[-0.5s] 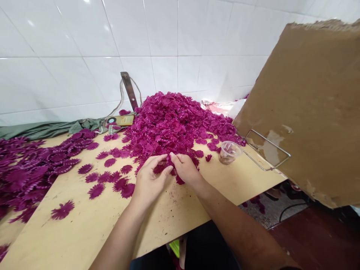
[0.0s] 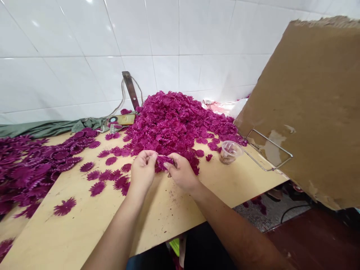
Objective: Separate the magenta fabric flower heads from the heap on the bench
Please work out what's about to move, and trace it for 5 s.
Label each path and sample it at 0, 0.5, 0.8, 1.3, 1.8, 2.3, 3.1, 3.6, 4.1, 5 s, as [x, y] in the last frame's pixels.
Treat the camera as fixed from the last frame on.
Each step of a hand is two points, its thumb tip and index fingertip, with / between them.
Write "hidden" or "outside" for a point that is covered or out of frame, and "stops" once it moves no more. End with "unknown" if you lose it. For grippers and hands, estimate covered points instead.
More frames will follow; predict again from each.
small stack of magenta fabric flower heads: [163, 162] [172, 163] [169, 163] [174, 169] [173, 164] [166, 165] [164, 165] [162, 167] [160, 165] [148, 169]
left hand: [159, 153]/[157, 156] [144, 149]/[143, 143] [170, 165]/[171, 162] unknown
right hand: [163, 165]/[163, 164] [170, 158]/[178, 167] [169, 156]/[172, 168] [169, 169]/[168, 168] [173, 156]/[178, 166] [163, 166]/[164, 165] [166, 160]/[168, 167] [159, 171]/[163, 158] [168, 150]/[167, 153] [151, 162]/[147, 168]

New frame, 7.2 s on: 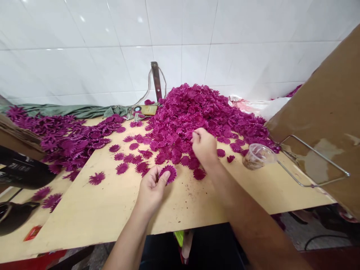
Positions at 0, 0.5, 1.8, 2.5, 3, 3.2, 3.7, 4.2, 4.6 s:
small stack of magenta fabric flower heads: [168, 174] [161, 169] [169, 166] [168, 163] [179, 206] [163, 179] [175, 158] [155, 153] [174, 156]
left hand: [171, 169]/[166, 177] [157, 158]/[165, 169] [172, 164]/[168, 174] [172, 164]/[166, 174] [174, 190]/[167, 208] [165, 179]/[162, 190] [173, 159]/[174, 159] [157, 150]/[154, 152] [172, 155]/[172, 156]
right hand: [193, 136]/[188, 136] [164, 169]/[163, 169] [175, 152]/[177, 155] [172, 152]/[179, 157] [203, 124]/[203, 130] [192, 133]/[191, 132] [172, 144]/[178, 157] [180, 139]/[191, 148] [169, 141]/[179, 156]

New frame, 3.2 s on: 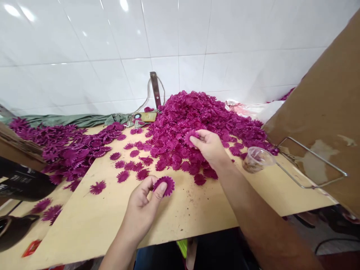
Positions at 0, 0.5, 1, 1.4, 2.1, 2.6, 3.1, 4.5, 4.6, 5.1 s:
small stack of magenta fabric flower heads: [164, 186] [176, 164] [156, 160] [174, 162] [149, 156] [141, 157] [158, 159] [172, 161] [172, 164] [167, 169]
left hand: [167, 187]/[164, 198] [174, 166]/[175, 165] [157, 157]/[154, 159] [172, 161]/[172, 162] [151, 151]/[150, 153] [144, 151]/[143, 159] [160, 156]/[157, 162] [176, 162]/[168, 170] [174, 164]/[165, 173] [167, 158]/[167, 172]
right hand: [191, 139]/[190, 139] [173, 151]/[179, 163] [180, 145]/[191, 154] [169, 149]/[179, 162] [181, 148]/[188, 147] [167, 157]/[168, 158] [172, 142]/[179, 150] [181, 146]/[178, 149] [193, 138]/[188, 139] [166, 172]/[170, 170]

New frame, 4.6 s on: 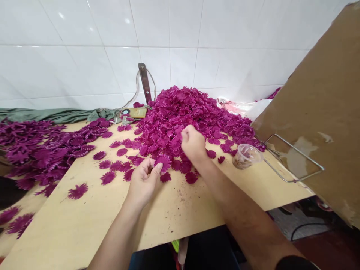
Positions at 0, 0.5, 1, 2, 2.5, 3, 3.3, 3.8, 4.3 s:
small stack of magenta fabric flower heads: [162, 164] [157, 168] [160, 167] [161, 169] [156, 168] [162, 169] [153, 168] [163, 169] [163, 170]
left hand: [164, 163]/[154, 173] [156, 157]/[157, 172] [163, 165]/[157, 175] [162, 168]/[154, 179] [159, 163]/[152, 177] [163, 170]/[156, 182] [155, 167]/[148, 180] [166, 170]/[162, 179] [168, 168]/[167, 167]
right hand: [184, 135]/[179, 137] [155, 171]/[159, 170] [190, 133]/[188, 132] [182, 137]/[181, 140] [158, 163]/[159, 166] [171, 145]/[172, 148] [181, 142]/[178, 138] [163, 164]/[164, 166] [161, 170]/[161, 168]

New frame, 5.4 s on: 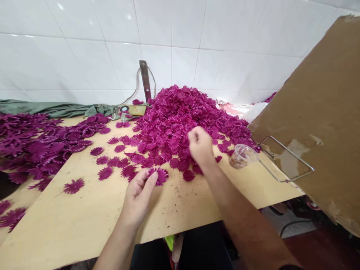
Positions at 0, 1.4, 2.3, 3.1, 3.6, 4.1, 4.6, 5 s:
small stack of magenta fabric flower heads: [160, 176] [144, 171] [156, 167] [155, 162] [156, 164] [159, 163] [162, 167] [155, 164]
left hand: [159, 171]/[158, 177] [148, 169]/[142, 176] [158, 162]/[153, 174] [155, 168]/[148, 169] [159, 164]/[155, 167] [152, 163]/[149, 159] [162, 166]/[162, 169] [146, 160]/[145, 162]
right hand: [190, 137]/[190, 142] [191, 131]/[190, 135] [155, 173]/[161, 165] [181, 136]/[176, 142] [156, 166]/[154, 156] [161, 162]/[164, 169] [160, 161]/[169, 170] [159, 171]/[165, 176]

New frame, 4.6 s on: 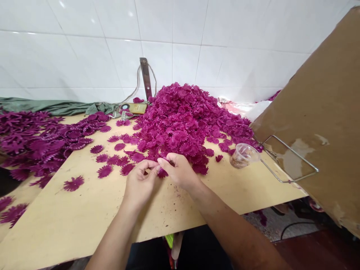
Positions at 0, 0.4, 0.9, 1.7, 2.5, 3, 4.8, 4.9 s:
small stack of magenta fabric flower heads: [161, 167] [154, 163] [163, 163] [163, 163] [156, 168] [172, 163] [153, 163] [152, 164]
left hand: [161, 165]/[161, 168] [145, 158]/[144, 161] [146, 154]/[147, 152] [163, 163]/[158, 171] [153, 157]/[146, 172] [167, 164]/[163, 171] [155, 162]/[147, 165] [155, 163]/[147, 166]
right hand: [159, 160]/[168, 169] [158, 170]/[164, 175] [165, 163]/[172, 164] [154, 170]/[158, 166] [156, 167]/[163, 169] [171, 163]/[176, 165] [234, 166]/[241, 162] [234, 168]/[240, 160]

